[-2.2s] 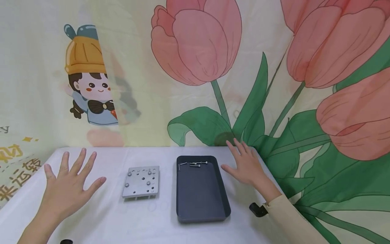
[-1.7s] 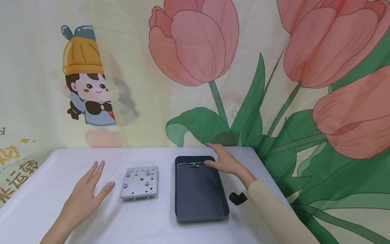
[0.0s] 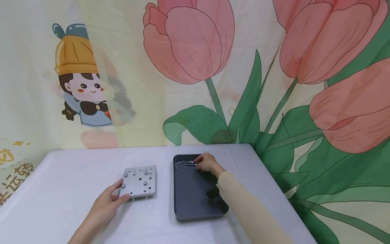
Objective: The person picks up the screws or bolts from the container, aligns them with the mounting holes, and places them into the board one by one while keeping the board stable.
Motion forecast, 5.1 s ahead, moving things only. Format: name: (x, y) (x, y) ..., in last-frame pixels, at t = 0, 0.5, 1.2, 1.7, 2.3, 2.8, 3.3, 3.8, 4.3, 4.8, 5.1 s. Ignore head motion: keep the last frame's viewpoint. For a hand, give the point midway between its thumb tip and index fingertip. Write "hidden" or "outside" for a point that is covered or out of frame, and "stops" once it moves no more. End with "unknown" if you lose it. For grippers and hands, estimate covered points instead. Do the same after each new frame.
silver socket-head screw: (191, 165) (191, 164) (191, 164) (189, 162) (175, 156) (159, 157) (148, 160) (134, 165) (130, 167) stops
right hand: (193, 166) (193, 167) (193, 163) (190, 159) (174, 155) (158, 155) (146, 158) (131, 163) (127, 166) stops

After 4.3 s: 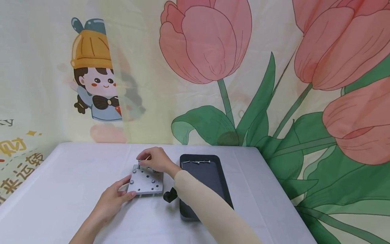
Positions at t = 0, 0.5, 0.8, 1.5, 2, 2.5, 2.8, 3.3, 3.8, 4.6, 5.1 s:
right hand: (135, 162) (134, 162) (134, 164) (136, 166) (164, 152) (188, 151) (195, 153) (197, 160) (196, 163) stops

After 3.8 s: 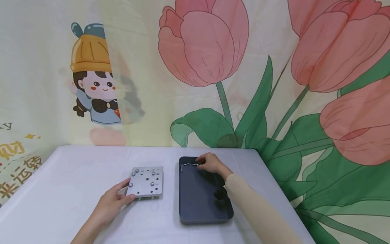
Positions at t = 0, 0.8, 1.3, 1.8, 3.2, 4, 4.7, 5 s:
silver socket-head screw: (194, 165) (194, 166) (194, 167) (192, 164) (184, 160) (161, 164) (150, 166) (149, 168)
right hand: (195, 165) (194, 168) (194, 167) (193, 164) (182, 160) (158, 164) (146, 167) (145, 167)

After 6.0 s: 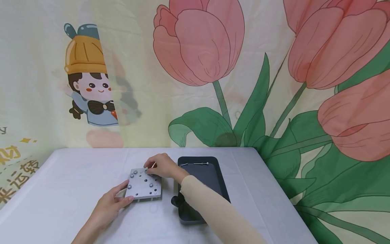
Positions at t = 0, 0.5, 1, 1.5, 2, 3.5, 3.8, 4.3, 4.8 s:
silver socket-head screw: (197, 163) (197, 163) (197, 163) (197, 163) (199, 165) (196, 163) (192, 162) (180, 160) (167, 163)
right hand: (144, 170) (180, 156) (199, 159) (199, 166) (198, 167) (193, 160) (190, 159) (177, 158) (165, 161)

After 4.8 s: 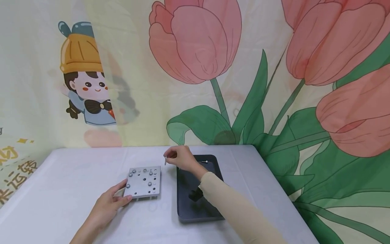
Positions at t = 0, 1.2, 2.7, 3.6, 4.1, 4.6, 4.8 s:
silver socket-head screw: (165, 161) (155, 167) (155, 171) stops
right hand: (163, 159) (153, 166) (199, 159) (205, 161) (205, 163) (205, 166) (205, 167)

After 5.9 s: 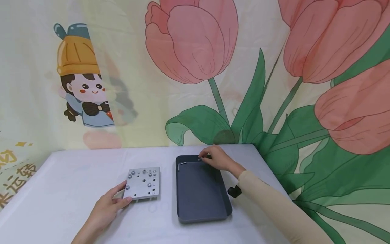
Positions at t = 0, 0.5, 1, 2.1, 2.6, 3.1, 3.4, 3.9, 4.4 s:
silver socket-head screw: (200, 158) (192, 158) (184, 159) (160, 170) (154, 176) (153, 177) stops
right hand: (199, 159) (191, 160) (183, 160) (157, 171) (152, 177) (151, 178) (150, 178) (152, 179) (172, 159)

